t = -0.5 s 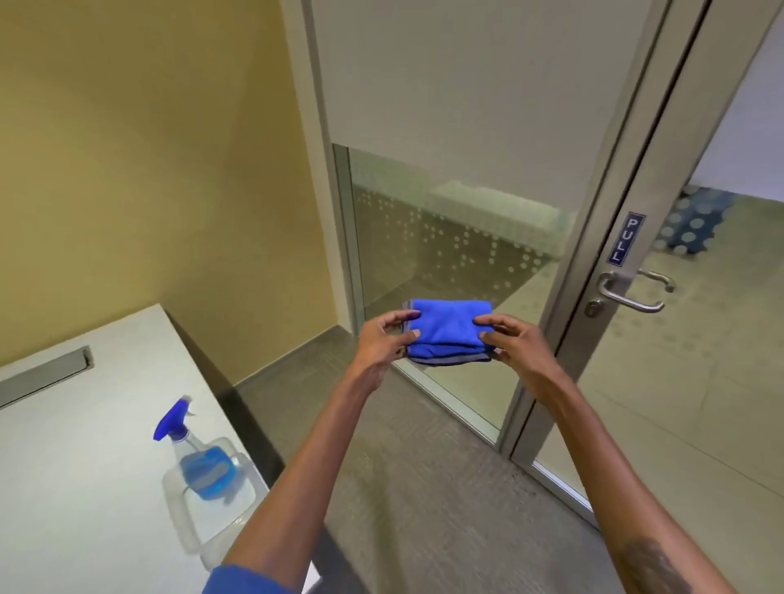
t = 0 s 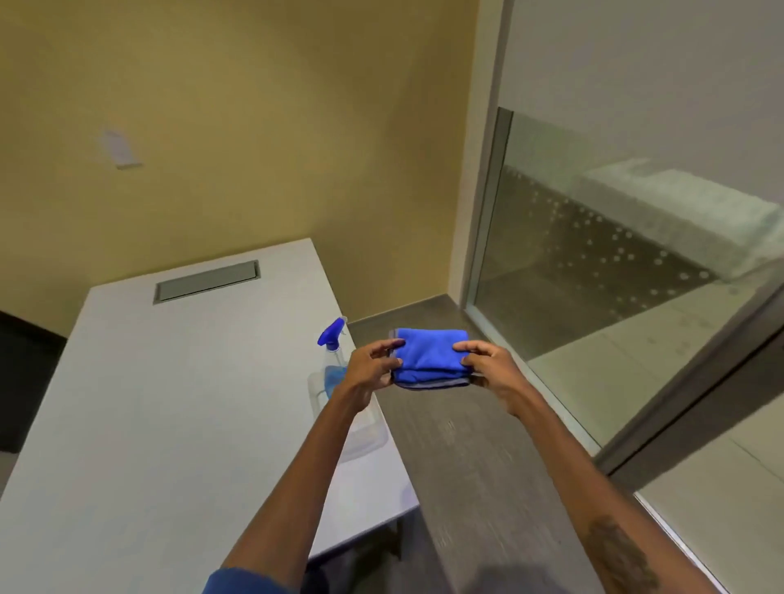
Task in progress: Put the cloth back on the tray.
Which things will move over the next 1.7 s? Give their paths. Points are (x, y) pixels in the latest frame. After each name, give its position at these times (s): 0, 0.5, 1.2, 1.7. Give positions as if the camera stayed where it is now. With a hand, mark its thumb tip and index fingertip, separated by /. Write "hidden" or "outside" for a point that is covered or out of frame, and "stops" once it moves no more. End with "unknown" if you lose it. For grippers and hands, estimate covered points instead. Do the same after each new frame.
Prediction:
folded blue cloth: (431, 358) (349, 396) (344, 406) (347, 413)
left hand: (397, 370)/(400, 349) (326, 410)/(322, 393) (330, 420)/(331, 411) (338, 416)/(336, 422)
right hand: (459, 367)/(448, 352) (382, 395)/(372, 387) (370, 407)/(362, 402) (374, 415)/(373, 413)

